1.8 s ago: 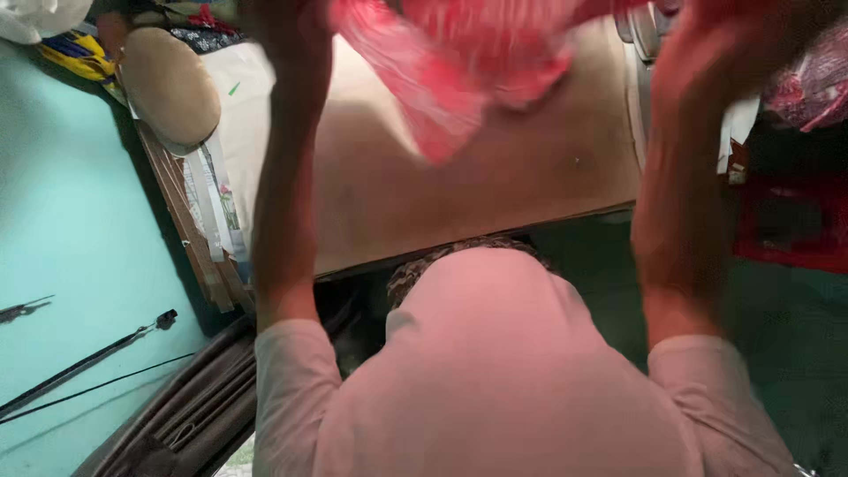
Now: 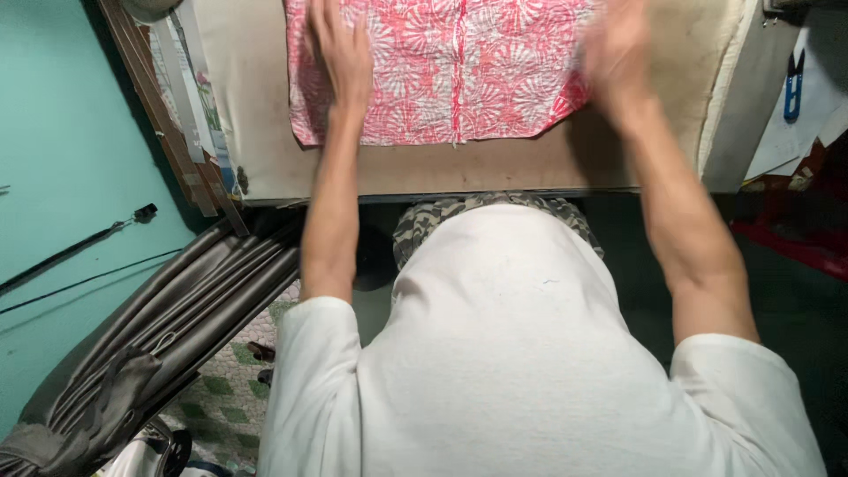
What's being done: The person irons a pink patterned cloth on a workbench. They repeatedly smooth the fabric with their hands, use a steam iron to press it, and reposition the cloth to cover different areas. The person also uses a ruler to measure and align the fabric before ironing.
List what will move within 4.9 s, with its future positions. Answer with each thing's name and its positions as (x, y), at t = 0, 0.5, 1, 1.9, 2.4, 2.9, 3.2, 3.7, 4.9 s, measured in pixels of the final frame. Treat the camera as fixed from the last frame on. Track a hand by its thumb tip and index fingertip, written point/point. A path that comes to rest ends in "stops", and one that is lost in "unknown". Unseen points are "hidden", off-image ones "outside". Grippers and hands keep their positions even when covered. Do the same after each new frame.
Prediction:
pink patterned cloth: (450, 64) (451, 83) stops
right hand: (600, 23)/(600, 35) (650, 80)/(651, 88) unknown

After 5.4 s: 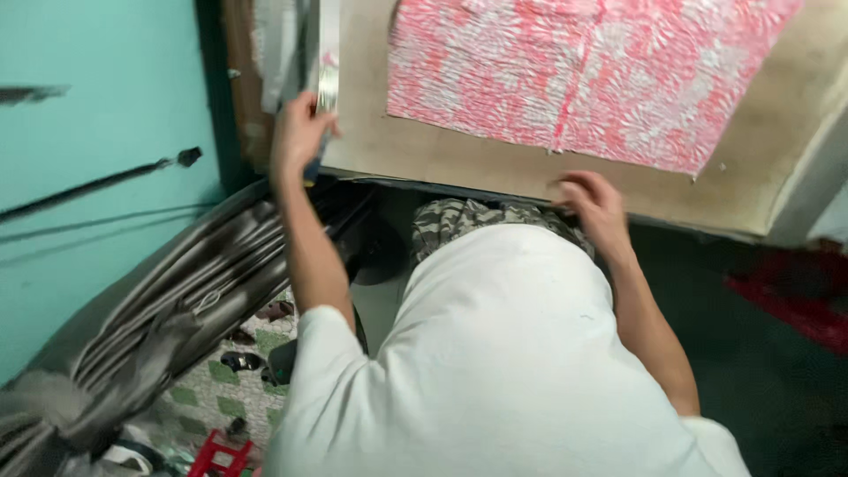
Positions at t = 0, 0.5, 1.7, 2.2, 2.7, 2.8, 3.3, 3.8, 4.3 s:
pink patterned cloth: (580, 69) (580, 69) (580, 69) (580, 69) (580, 69) (580, 69) (609, 89) stops
long printed paper ruler strip: (327, 66) (609, 185) (579, 118) (579, 122) (592, 122) (592, 123) (586, 122) (577, 116) (577, 116)
left hand: (338, 117)/(334, 114) (521, 184)/(515, 180) (689, 146)/(702, 128) (680, 147)/(697, 137) (683, 147)/(700, 139) (686, 148)/(701, 139) (699, 135)/(685, 134) (718, 133)/(710, 131) (727, 138)/(711, 132)
right hand: (568, 189)/(560, 184) (748, 162)/(683, 153) (698, 141)/(705, 149) (710, 142)/(719, 150) (708, 172)/(715, 171) (705, 175)/(709, 169) (714, 145)/(722, 147) (711, 144)/(723, 141) (708, 146)/(723, 138)

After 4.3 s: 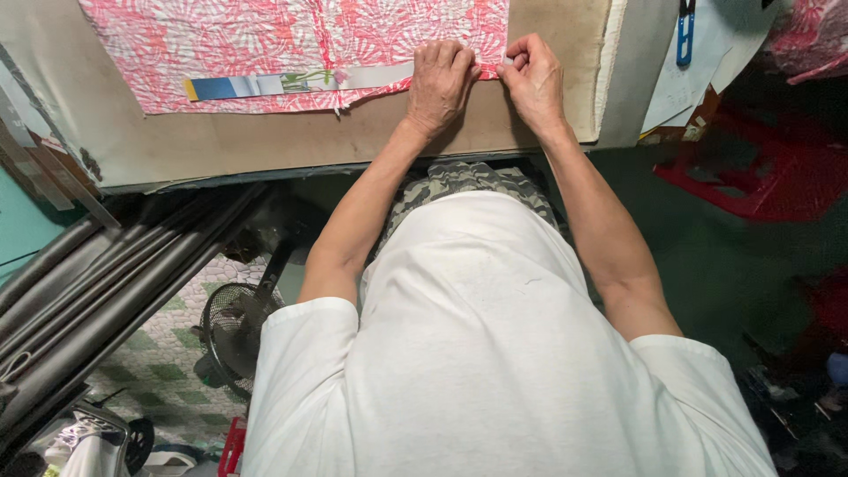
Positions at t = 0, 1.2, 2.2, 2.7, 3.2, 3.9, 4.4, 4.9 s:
steam iron with green hose: hidden hidden hidden (592, 60) (553, 82) (548, 84) stops
left hand: (489, 63)/(476, 59) (492, 66)/(495, 59) (480, 61)/(492, 54) (489, 54)/(496, 53) (495, 54)/(498, 50) (437, 56)/(425, 53) (453, 71)/(426, 57) (443, 57)/(431, 53)

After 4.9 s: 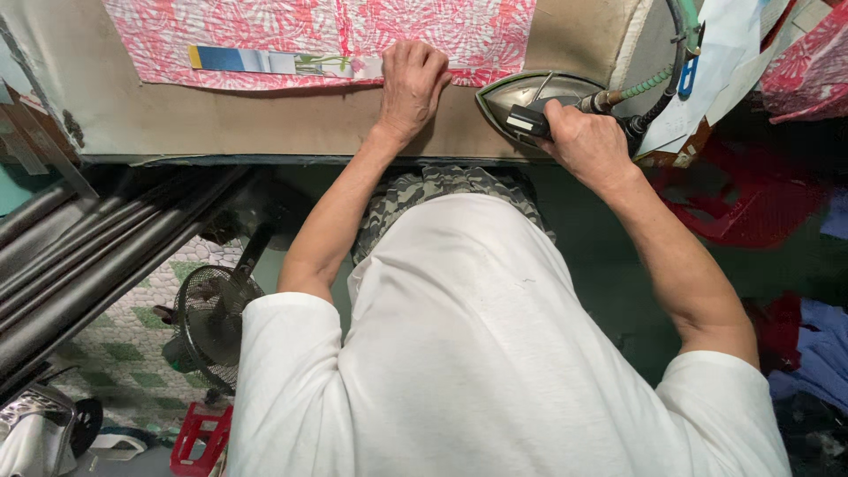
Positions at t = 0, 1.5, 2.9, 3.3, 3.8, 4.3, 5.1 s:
steam iron with green hose: (546, 110) (508, 104) (471, 99) (470, 101) (466, 102) (425, 97) (404, 94)
left hand: (455, 72)/(444, 67) (440, 93)/(408, 65) (407, 87)/(366, 64) (355, 62)/(333, 59) (349, 56)/(333, 52) (355, 58)/(337, 53) (305, 67)/(283, 60)
right hand: (542, 146)/(562, 125) (488, 140)/(521, 120) (463, 135)/(484, 112) (461, 135)/(484, 112) (456, 133)/(482, 109) (420, 132)/(440, 108) (400, 128)/(421, 104)

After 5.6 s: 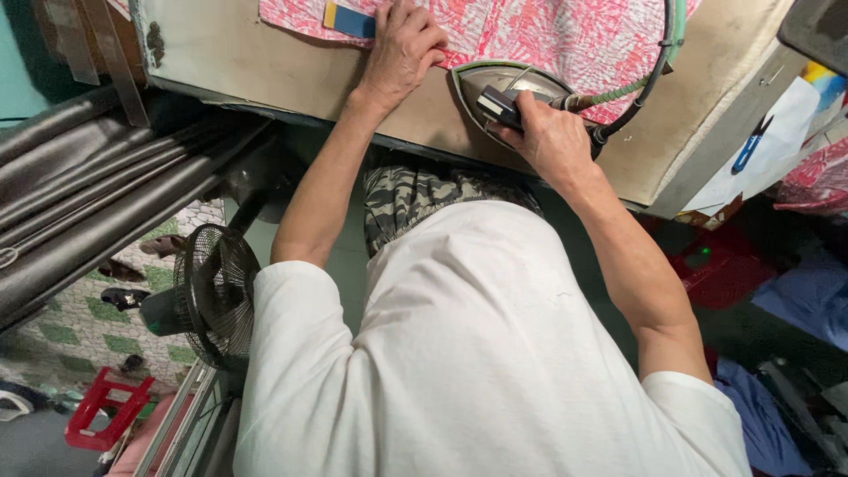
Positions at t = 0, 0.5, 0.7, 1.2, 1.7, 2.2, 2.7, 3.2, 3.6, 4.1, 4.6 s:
steam iron with green hose: (517, 102) (507, 100) (507, 102) (497, 99) (482, 92) (474, 87) (465, 87) (440, 75) (516, 104) (608, 134) (616, 94)
left hand: (454, 59)/(448, 43) (422, 57)/(397, 33) (412, 38)/(396, 27) (410, 35)/(398, 26) (406, 24)/(394, 27) (384, 35)/(359, 22) (384, 26)/(363, 14) (377, 12)/(364, 8) (386, 15)/(376, 9) (404, 16)/(393, 10) outside
right hand: (498, 134)/(528, 116) (489, 130)/(520, 116) (487, 130)/(520, 117) (480, 130)/(511, 113) (465, 122)/(498, 102) (459, 116)/(494, 104) (446, 114)/(481, 100) (420, 97)/(447, 80) (492, 128)/(526, 115) (590, 154)/(623, 147) (607, 116)/(638, 114)

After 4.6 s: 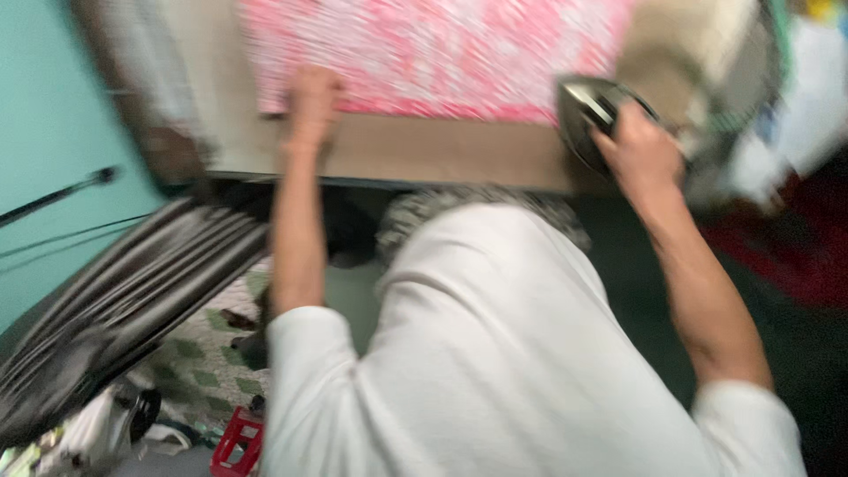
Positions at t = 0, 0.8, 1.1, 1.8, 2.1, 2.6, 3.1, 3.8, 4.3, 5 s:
pink patterned cloth: (437, 56) (437, 56) (437, 56) (437, 56) (459, 82) (425, 95) (443, 83) (445, 86) stops
long printed paper ruler strip: (469, 109) (469, 109) (469, 109) (469, 109) (497, 111) (433, 96) (409, 98) (309, 98) stops
steam iron with green hose: (603, 122) (641, 143) (731, 112) hidden hidden hidden hidden hidden hidden hidden
left hand: (356, 87)/(361, 89) (381, 108)/(378, 101) (390, 108)/(380, 100) (401, 120)/(393, 114) (363, 115)/(379, 114) (290, 87)/(300, 83) (338, 105)/(331, 104) (364, 108)/(367, 97) (384, 110)/(383, 97) (391, 106)/(381, 106)
right hand: (600, 143)/(632, 137) (640, 142)/(679, 146) (770, 65)/(784, 90) unknown

